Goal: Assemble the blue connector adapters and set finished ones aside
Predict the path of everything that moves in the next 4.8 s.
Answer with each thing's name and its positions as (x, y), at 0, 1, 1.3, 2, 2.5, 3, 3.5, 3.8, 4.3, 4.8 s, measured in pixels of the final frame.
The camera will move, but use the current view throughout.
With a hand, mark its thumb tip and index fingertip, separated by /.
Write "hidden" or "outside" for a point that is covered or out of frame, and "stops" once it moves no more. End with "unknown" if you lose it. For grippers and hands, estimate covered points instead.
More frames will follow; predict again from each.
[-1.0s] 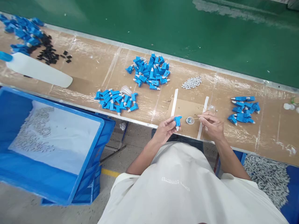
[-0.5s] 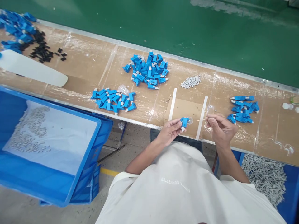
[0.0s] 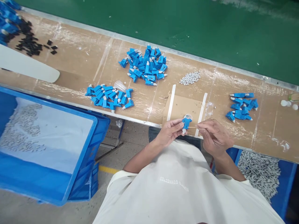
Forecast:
blue connector adapter: (186, 123) (184, 125) (183, 125) (179, 123) (169, 111) (160, 109) (162, 107) (160, 108) (159, 107) (159, 106)
thin applicator stick: (193, 128) (190, 130) (198, 130) (194, 118) (195, 117) hidden hidden hidden hidden hidden
left hand: (187, 124)/(189, 122) (184, 126)/(189, 122) (183, 125)/(187, 121) (178, 123)/(184, 116) (169, 114)/(171, 103) (160, 110)/(163, 102) (159, 106)/(164, 99) (157, 108)/(163, 101) stops
right hand: (199, 127)/(195, 125) (194, 130)/(188, 128) (202, 129)/(198, 127) (198, 118)/(193, 116) (197, 117)/(192, 115) (199, 99)/(196, 99) (169, 79)/(167, 80) (197, 73)/(197, 75) (188, 85)/(186, 88) (185, 84)/(185, 87)

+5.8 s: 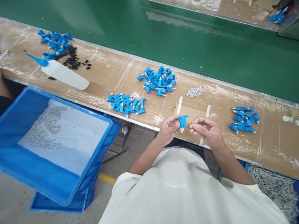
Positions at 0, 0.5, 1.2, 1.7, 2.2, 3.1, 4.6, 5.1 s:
blue connector adapter: (183, 122) (185, 123) (185, 124) (184, 127) (181, 129) (184, 130) hidden hidden
blue connector adapter: (273, 102) (273, 102) (273, 102) (273, 102) (273, 102) (273, 102) (273, 102) (285, 87)
left hand: (181, 123)/(186, 116) (184, 127)/(186, 117) (184, 129)/(184, 118) (184, 132)/(186, 122) (178, 129)/(184, 125) (179, 132)/(183, 129) (175, 119)/(173, 116) (174, 144)/(183, 137)
right hand: (193, 126)/(191, 125) (189, 128)/(189, 129) (186, 131)/(189, 130) (186, 133)/(185, 128) (189, 126)/(185, 121) (183, 132)/(179, 126) (226, 123)/(224, 123) (262, 86)/(264, 91)

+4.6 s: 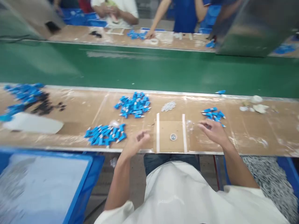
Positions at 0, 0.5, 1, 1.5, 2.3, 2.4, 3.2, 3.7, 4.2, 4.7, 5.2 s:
thin applicator stick: hidden hidden hidden (184, 129) (176, 135) (176, 135) (179, 133) (179, 134) (175, 136) stops
blue connector adapter: (221, 92) (222, 91) (195, 112) (161, 135) (156, 138) (157, 138) (163, 138) (167, 138) (165, 139) stops
left hand: (153, 134)/(153, 131) (154, 158)/(164, 149) (185, 124)/(184, 121) (161, 134)/(163, 131) (159, 136)/(161, 134) (160, 136)/(160, 134) (166, 137)/(167, 137) (171, 137)/(172, 137) (170, 138)/(172, 139) stops
right hand: (198, 125)/(198, 126) (216, 89)/(219, 92) (192, 117)/(190, 111) (183, 133)/(183, 130) (176, 135)/(173, 135) (176, 134)/(173, 135) (183, 129)/(182, 131) (185, 131)/(184, 131) (180, 135)/(176, 135) (178, 136)/(174, 136) (177, 137)/(174, 137)

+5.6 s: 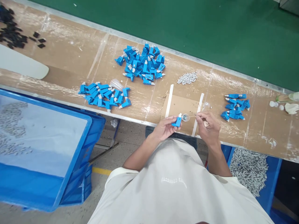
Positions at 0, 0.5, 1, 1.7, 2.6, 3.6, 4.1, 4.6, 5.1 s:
thin applicator stick: (192, 116) (197, 104) hidden hidden hidden hidden hidden hidden hidden
blue connector adapter: (178, 122) (174, 119) (167, 109) (167, 109) (185, 114) (182, 121) (181, 120) (180, 120) (183, 123)
small grey insert: hidden hidden hidden (191, 86) (191, 112) (189, 118) hidden hidden hidden
left hand: (177, 119)/(180, 119) (173, 117)/(174, 115) (168, 107)/(168, 105) (168, 106)/(167, 105) (185, 111)/(184, 111) (183, 117)/(182, 119) (181, 117)/(180, 118) (183, 116)/(178, 119) (186, 118)/(178, 122)
right hand: (197, 117)/(194, 117) (201, 105)/(198, 104) (195, 85)/(192, 86) (190, 90)/(190, 92) (194, 111)/(192, 113) (191, 118)/(189, 121) (191, 120)/(185, 121) (198, 116)/(199, 115) (187, 122)/(182, 117)

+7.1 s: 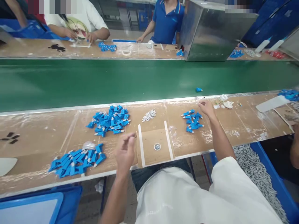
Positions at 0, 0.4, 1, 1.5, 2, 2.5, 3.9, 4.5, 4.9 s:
blue connector adapter: (199, 90) (199, 90) (177, 96) (166, 147) (143, 159) (135, 153) (141, 150) (143, 147) (146, 148)
left hand: (130, 137)/(132, 135) (138, 157)/(137, 155) (150, 147)/(150, 145) (163, 140)/(167, 144) (145, 149)/(147, 147) (137, 146)/(139, 144) (142, 148)/(143, 145) (147, 143)/(147, 144) (150, 143)/(151, 143)
right hand: (197, 105)/(197, 105) (197, 95)/(199, 92) (176, 98)/(175, 98) (167, 147)/(162, 141) (169, 141)/(168, 137) (157, 142)/(158, 140) (160, 140)/(160, 141) (158, 143)/(157, 145) (162, 136)/(162, 137)

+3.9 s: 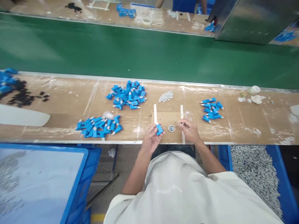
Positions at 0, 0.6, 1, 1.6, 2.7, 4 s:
blue connector adapter: (159, 129) (162, 127) (165, 128) (168, 131) (167, 132) (159, 131)
left hand: (158, 128)/(158, 125) (163, 125)/(163, 125) (166, 125)/(167, 126) (169, 127)/(170, 129) (168, 128)/(170, 128) (159, 128)/(162, 126)

